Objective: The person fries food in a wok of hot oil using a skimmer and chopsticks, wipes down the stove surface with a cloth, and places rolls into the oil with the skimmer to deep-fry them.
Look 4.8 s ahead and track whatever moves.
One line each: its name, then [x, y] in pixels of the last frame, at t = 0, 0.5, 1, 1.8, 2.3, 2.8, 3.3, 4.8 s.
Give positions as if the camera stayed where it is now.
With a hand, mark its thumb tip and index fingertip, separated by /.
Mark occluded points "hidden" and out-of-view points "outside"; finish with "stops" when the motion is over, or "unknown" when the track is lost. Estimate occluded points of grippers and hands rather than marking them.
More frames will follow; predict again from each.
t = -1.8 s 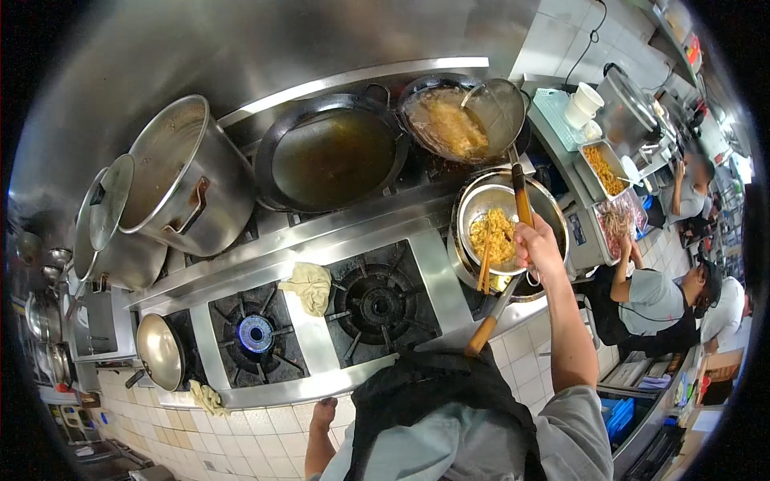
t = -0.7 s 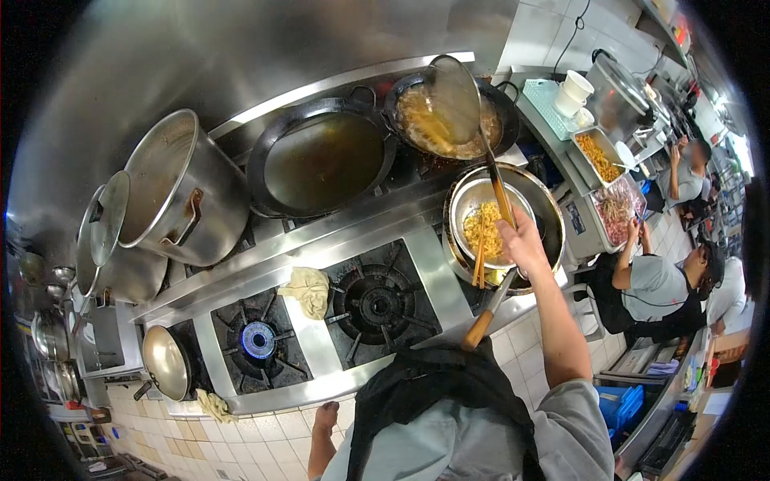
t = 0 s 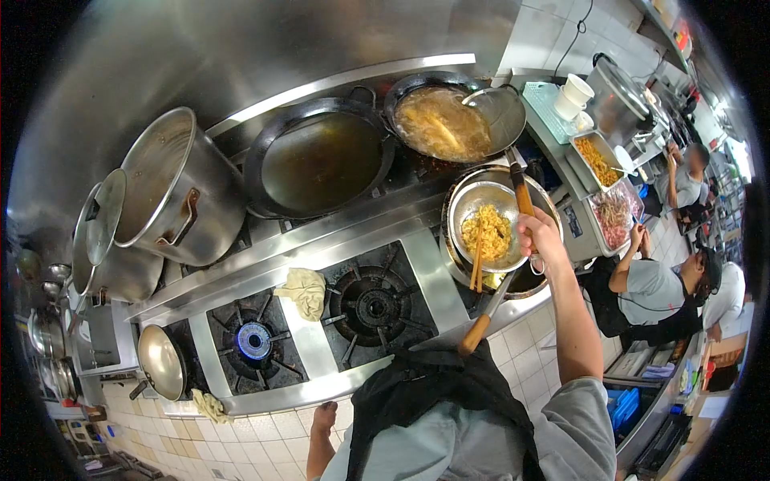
mesh skimmer with wooden handle: [498, 125] [461, 131] [467, 129] [496, 122] [520, 122] [519, 122] [515, 125] [490, 129]
right hand: [522, 218]/[522, 213] [499, 210]/[489, 203] [505, 209]/[496, 202] [516, 231]/[515, 224] [529, 233]/[528, 223] [529, 230]/[528, 224] [525, 238]/[524, 230] [499, 237]/[501, 234]

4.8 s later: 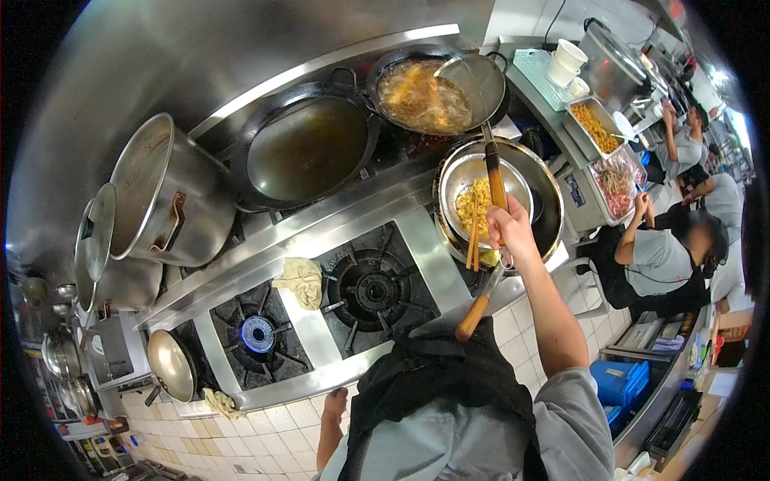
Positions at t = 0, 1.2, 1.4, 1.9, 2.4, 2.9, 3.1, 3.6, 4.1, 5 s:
mesh skimmer with wooden handle: [474, 97] [497, 98] [480, 100] [469, 93] [463, 96] [421, 89] [423, 94] [476, 86] [482, 91] [412, 104]
bunch of golden fried rolls: [426, 96] [399, 102] [399, 102] [399, 102] [399, 102] [399, 102] [399, 102] [399, 102] [399, 102] [431, 93]
right hand: [492, 212]/[494, 209] [510, 220]/[510, 215] [501, 224]/[500, 218] [497, 225]/[496, 219] [497, 229]/[496, 225] [474, 230]/[470, 212] [478, 230]/[475, 210] [513, 220]/[513, 195] [512, 226]/[515, 200] [496, 234]/[495, 204]

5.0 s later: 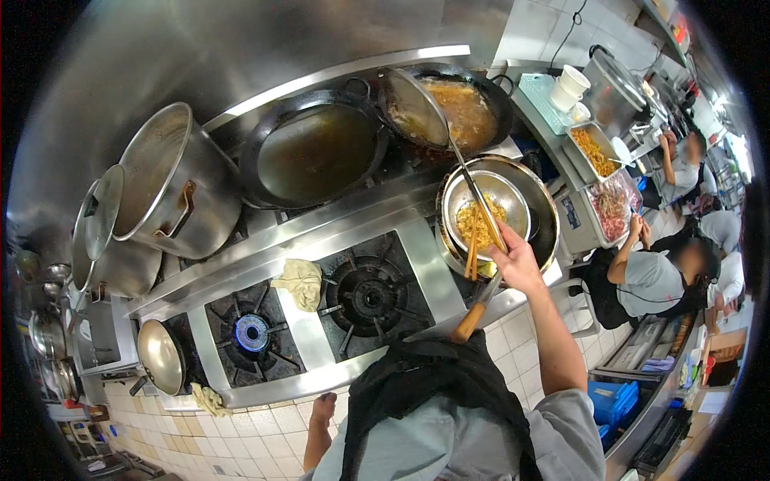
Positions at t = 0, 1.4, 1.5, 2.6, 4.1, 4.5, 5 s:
mesh skimmer with wooden handle: [425, 118] [457, 85] [459, 79] [471, 102] [495, 91] [480, 110] [451, 116]
bunch of golden fried rolls: [445, 108] [431, 111] [431, 111] [426, 106] [436, 110] [436, 113] [429, 115]
right hand: [495, 245]/[496, 217] [516, 202]/[519, 179] [517, 192]/[519, 169] [529, 217]/[530, 195] [521, 193]/[518, 183] [512, 196]/[509, 195] [494, 194]/[493, 196]

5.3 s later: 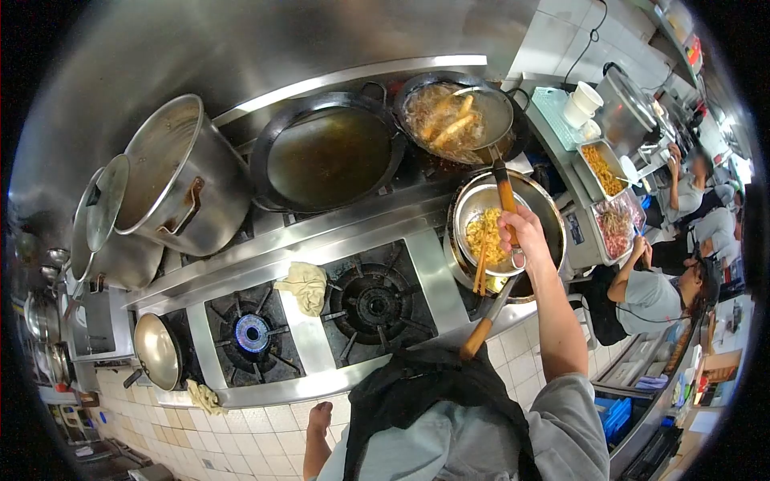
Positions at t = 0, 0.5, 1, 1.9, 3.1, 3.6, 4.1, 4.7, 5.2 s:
mesh skimmer with wooden handle: [480, 125] [505, 109] [487, 97] [505, 114] [446, 84] [494, 121] [516, 128] [500, 132] [464, 132]
left hand: [331, 403]/[330, 402] [330, 402]/[331, 401] [330, 399]/[331, 398] [424, 261]/[427, 251] [431, 172]/[418, 175] [487, 182]/[481, 188] [522, 206]/[512, 196] [455, 283]/[439, 263] [372, 360]/[356, 353]
right hand: [506, 213]/[505, 213] [520, 215]/[518, 201] [507, 208]/[504, 196] [503, 235]/[501, 222] [531, 259]/[521, 253] [548, 243]/[540, 239] [534, 238]/[518, 233] [517, 202]/[498, 204] [503, 205]/[490, 201]

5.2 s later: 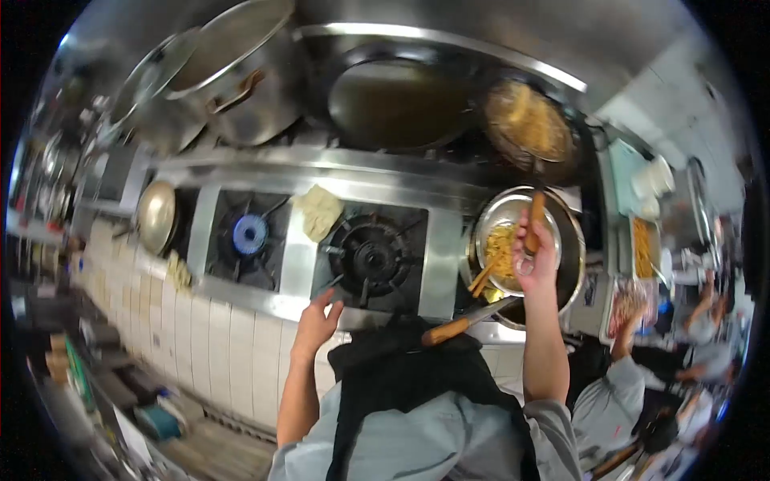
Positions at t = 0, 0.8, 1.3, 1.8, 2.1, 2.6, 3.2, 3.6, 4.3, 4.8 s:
mesh skimmer with wooden handle: [532, 135] [543, 131] [578, 135] [551, 112] [546, 127] [605, 140] [550, 145] [528, 131] stops
left hand: [343, 306]/[333, 293] [344, 345]/[361, 326] [347, 319]/[351, 316] [312, 368]/[316, 365] [317, 358]/[321, 357] [321, 352]/[325, 351] [325, 347]/[329, 347] stops
right hand: [537, 222]/[527, 213] [532, 232]/[530, 228] [547, 247]/[556, 232] [527, 252]/[534, 236] [523, 250]/[525, 240] [565, 244]/[572, 234] [544, 245]/[542, 237] [533, 234]/[526, 223] [533, 228]/[526, 219] [535, 216]/[526, 209]

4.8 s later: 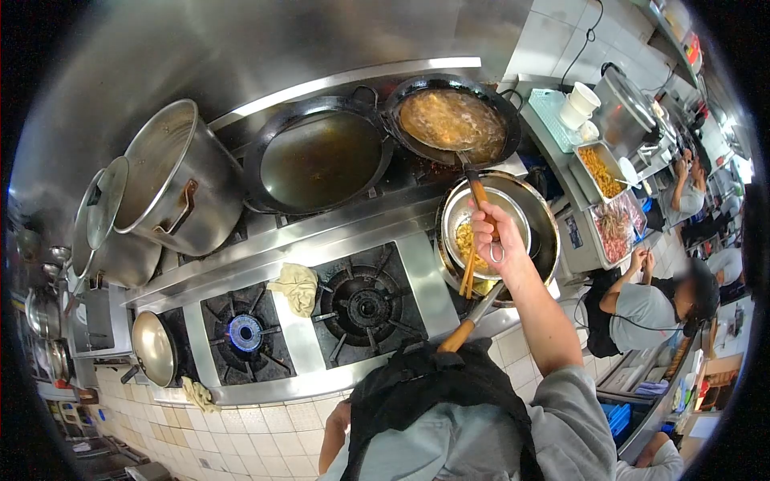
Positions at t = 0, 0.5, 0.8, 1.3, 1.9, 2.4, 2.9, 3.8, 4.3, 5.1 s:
mesh skimmer with wooden handle: [445, 127] [452, 125] [453, 126] [470, 127] [460, 127] [472, 126] [472, 129] [447, 133] [453, 133] [461, 131]
bunch of golden fried rolls: [443, 120] [446, 114] [448, 115] [450, 115] [456, 118] [462, 117] [462, 120] [446, 122] stops

